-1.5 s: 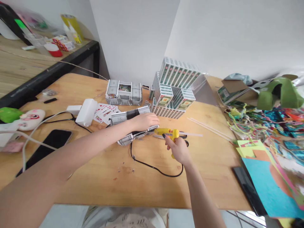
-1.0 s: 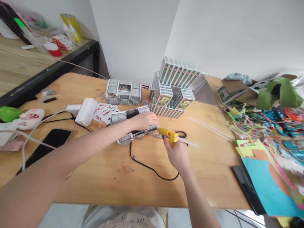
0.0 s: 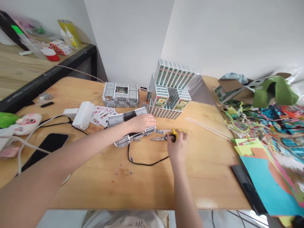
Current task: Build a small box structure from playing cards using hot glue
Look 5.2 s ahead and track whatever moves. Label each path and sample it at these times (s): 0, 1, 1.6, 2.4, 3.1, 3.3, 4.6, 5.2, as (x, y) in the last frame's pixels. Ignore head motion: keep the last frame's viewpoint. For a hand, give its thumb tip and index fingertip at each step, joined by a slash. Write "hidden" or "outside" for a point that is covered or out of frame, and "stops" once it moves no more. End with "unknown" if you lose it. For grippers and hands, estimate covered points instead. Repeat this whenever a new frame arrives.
open playing-card box: (129, 121) (130, 120) (131, 130) (129, 121) stops
left hand: (155, 125)/(158, 127) (155, 129)/(157, 127) (147, 121)/(156, 114) (138, 139)/(137, 134) (135, 139)/(140, 137) (134, 140)/(141, 137) (140, 135)/(136, 136) (141, 134)/(136, 136)
right hand: (169, 135)/(173, 132) (151, 132)/(151, 137) (149, 130)/(154, 129) (149, 133)/(150, 126) (147, 133)/(150, 129) (147, 133)/(150, 129) (147, 133)/(150, 129) (149, 131)/(149, 129)

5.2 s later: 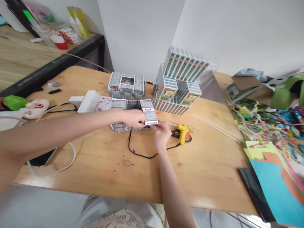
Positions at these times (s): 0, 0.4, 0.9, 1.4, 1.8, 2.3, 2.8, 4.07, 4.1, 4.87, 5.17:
left hand: (145, 127)/(139, 128) (144, 127)/(141, 129) (142, 130)/(144, 129) (141, 130)/(139, 129) (141, 129)/(138, 126) (140, 124)/(139, 127) (140, 124)/(139, 127) (146, 125)/(140, 126) (146, 125)/(140, 126) (135, 132)/(130, 130) (147, 128)/(141, 112)
right hand: (153, 125)/(153, 123) (154, 124)/(154, 123) (148, 126)/(157, 117) (146, 124)/(152, 118) (147, 126)/(150, 117) (152, 126)/(145, 121) (151, 123)/(145, 123) (158, 124)/(157, 119) (158, 124)/(157, 119) (154, 139)/(153, 133) (159, 119)/(157, 112)

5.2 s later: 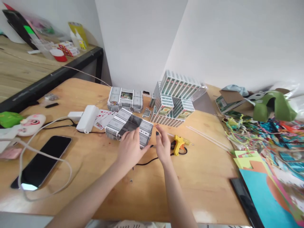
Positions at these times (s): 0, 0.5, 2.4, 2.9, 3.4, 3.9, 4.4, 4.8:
open playing-card box: (131, 125) (138, 131) stops
left hand: (147, 144)/(141, 128) (129, 153)/(140, 134) unknown
right hand: (158, 135)/(156, 128) (152, 142)/(152, 131) (146, 154)/(142, 140) (144, 154)/(140, 139) (143, 155)/(140, 140) (141, 155)/(139, 139) (143, 154)/(143, 138) (143, 153)/(144, 138)

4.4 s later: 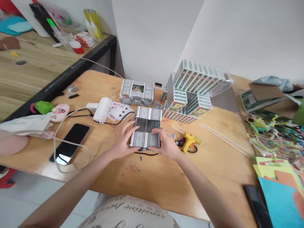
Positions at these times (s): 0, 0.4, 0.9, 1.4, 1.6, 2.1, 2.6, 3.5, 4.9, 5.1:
yellow hot glue gun: (189, 139) (189, 139) (189, 139) (189, 139) (189, 139) (191, 138) (207, 145) hidden (173, 166) (173, 165)
left hand: (141, 147)/(139, 127) (141, 147)/(143, 129) (151, 141)/(150, 134) (153, 143)/(151, 134) (155, 148)/(151, 134) (155, 146)/(152, 134) stops
right hand: (150, 148)/(152, 133) (150, 147)/(152, 134) (151, 147)/(159, 128) (158, 151)/(159, 142) (166, 151)/(166, 144) (184, 141)/(192, 144) (196, 148)/(196, 142) unknown

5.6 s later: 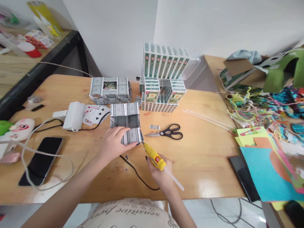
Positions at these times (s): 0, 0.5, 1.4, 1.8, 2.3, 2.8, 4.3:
yellow hot glue gun: (156, 158) (157, 159) (164, 130) (167, 120) stops

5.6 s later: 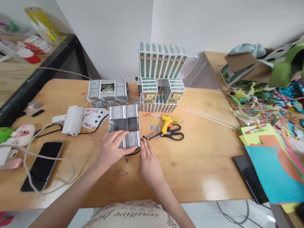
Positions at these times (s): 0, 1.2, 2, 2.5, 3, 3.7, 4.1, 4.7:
yellow hot glue gun: (167, 120) (167, 120) (167, 120) (166, 119) (180, 130) (157, 145) (157, 143) (156, 141)
right hand: (144, 161)/(141, 141) (149, 149)/(146, 148) (158, 148)/(152, 140) (161, 122)/(172, 120) (169, 136)/(171, 129) (151, 147)/(149, 156) (151, 145)/(150, 152) (148, 142)/(148, 149)

